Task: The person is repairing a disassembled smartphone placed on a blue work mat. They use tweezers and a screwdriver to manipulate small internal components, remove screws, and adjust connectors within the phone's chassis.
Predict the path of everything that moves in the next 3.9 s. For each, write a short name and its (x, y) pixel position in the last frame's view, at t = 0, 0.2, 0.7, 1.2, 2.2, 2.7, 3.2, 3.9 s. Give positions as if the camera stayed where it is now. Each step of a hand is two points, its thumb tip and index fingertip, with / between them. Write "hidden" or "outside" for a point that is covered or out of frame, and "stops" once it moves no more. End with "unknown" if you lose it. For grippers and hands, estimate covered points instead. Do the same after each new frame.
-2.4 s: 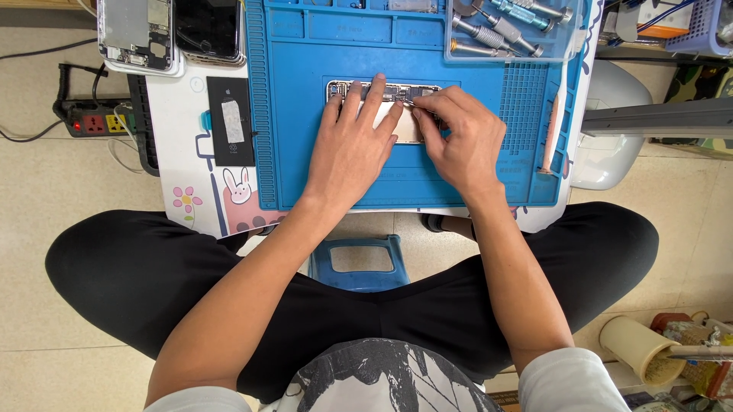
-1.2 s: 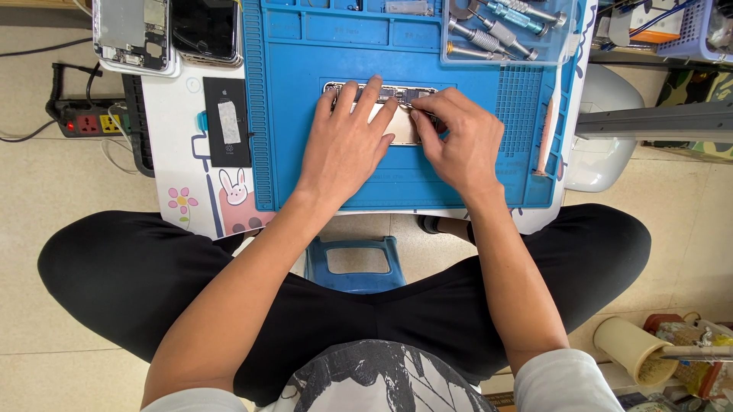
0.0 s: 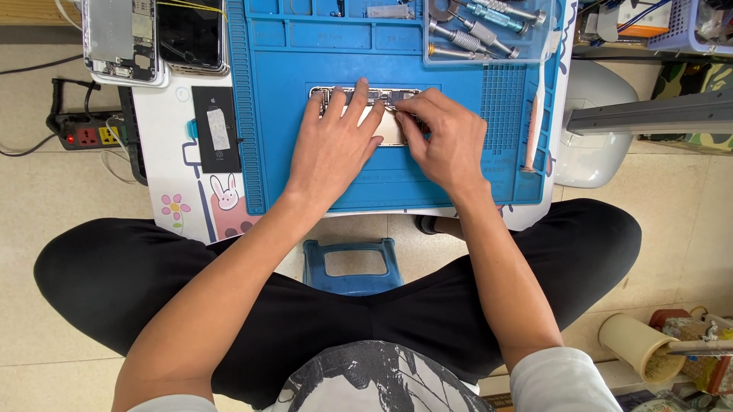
blue metal tweezers: (413, 117) (418, 114) (427, 112) (471, 110) (482, 113) (472, 112) stops
left hand: (381, 136)/(379, 106) (381, 136)/(379, 106) (379, 139)/(377, 106) (377, 138)/(378, 106) (376, 139)/(379, 107) (385, 143)/(376, 112) (415, 180)/(410, 136) (414, 187)/(411, 134)
right hand: (401, 108)/(396, 110) (407, 108)/(404, 106) (415, 103)/(413, 98) (462, 105)/(468, 100) (472, 120)/(479, 111) (525, 106)/(543, 98) (515, 88)/(527, 86) (509, 28)/(514, 11)

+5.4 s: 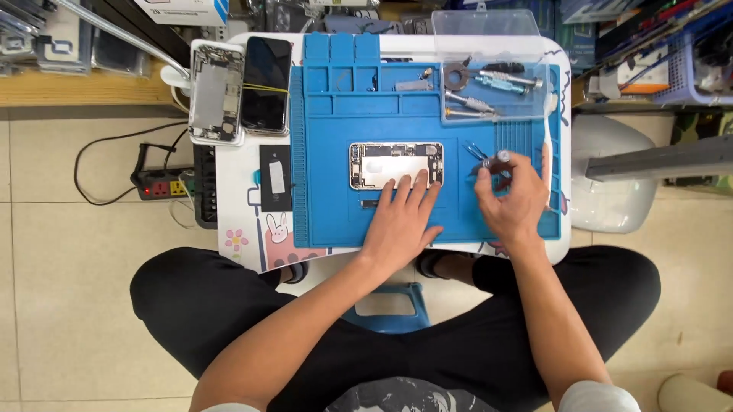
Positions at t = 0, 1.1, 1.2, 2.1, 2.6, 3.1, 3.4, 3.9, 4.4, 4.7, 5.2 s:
silver precision screwdriver: (493, 162) (474, 162) (460, 171) (453, 174) (455, 172) (456, 171) (459, 169) (456, 172) (454, 168) (460, 181) (456, 180)
right hand: (484, 166)/(498, 160) (463, 169)/(494, 150) (453, 175)/(484, 163) (449, 178)/(470, 165) (450, 176)/(471, 163) (441, 176)/(470, 161) (448, 171)/(466, 162) (456, 167)/(466, 168) (446, 175)/(464, 154) (452, 185)/(481, 167) (448, 184)/(472, 169)

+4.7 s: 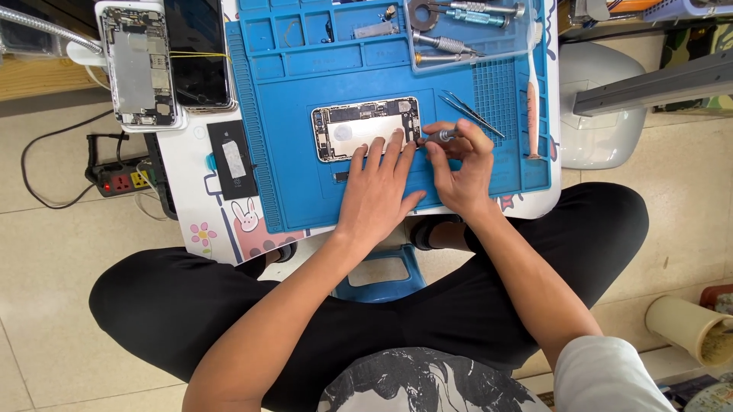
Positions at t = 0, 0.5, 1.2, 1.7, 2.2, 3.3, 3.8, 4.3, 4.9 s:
silver precision screwdriver: (439, 136) (433, 136) (433, 133) (431, 135) (431, 134) (422, 145) (422, 154) (420, 153) (428, 141)
right hand: (430, 142)/(459, 119) (426, 141)/(450, 122) (427, 139)/(446, 122) (424, 138)/(427, 131) (429, 132)/(427, 130) (421, 138)/(420, 131) (423, 149)/(422, 134) (421, 151)/(419, 131) (431, 138)/(426, 125)

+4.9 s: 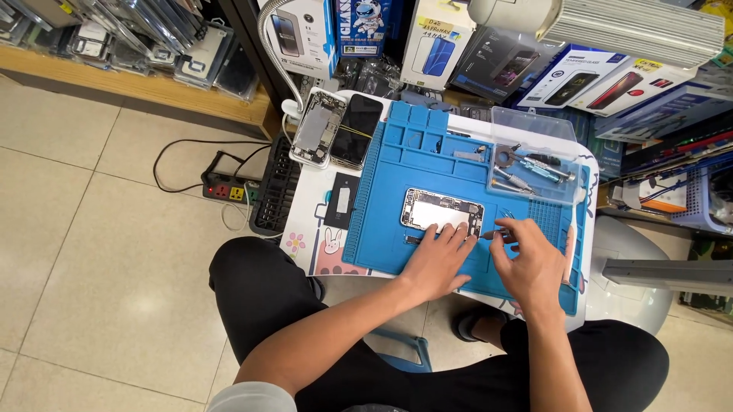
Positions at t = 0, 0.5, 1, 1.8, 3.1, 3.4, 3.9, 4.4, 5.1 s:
right hand: (497, 234)/(497, 224) (484, 229)/(495, 227) (485, 228)/(494, 228) (489, 230)/(498, 230) (490, 237)/(497, 239) (491, 240)/(495, 241) (494, 226)/(494, 234) stops

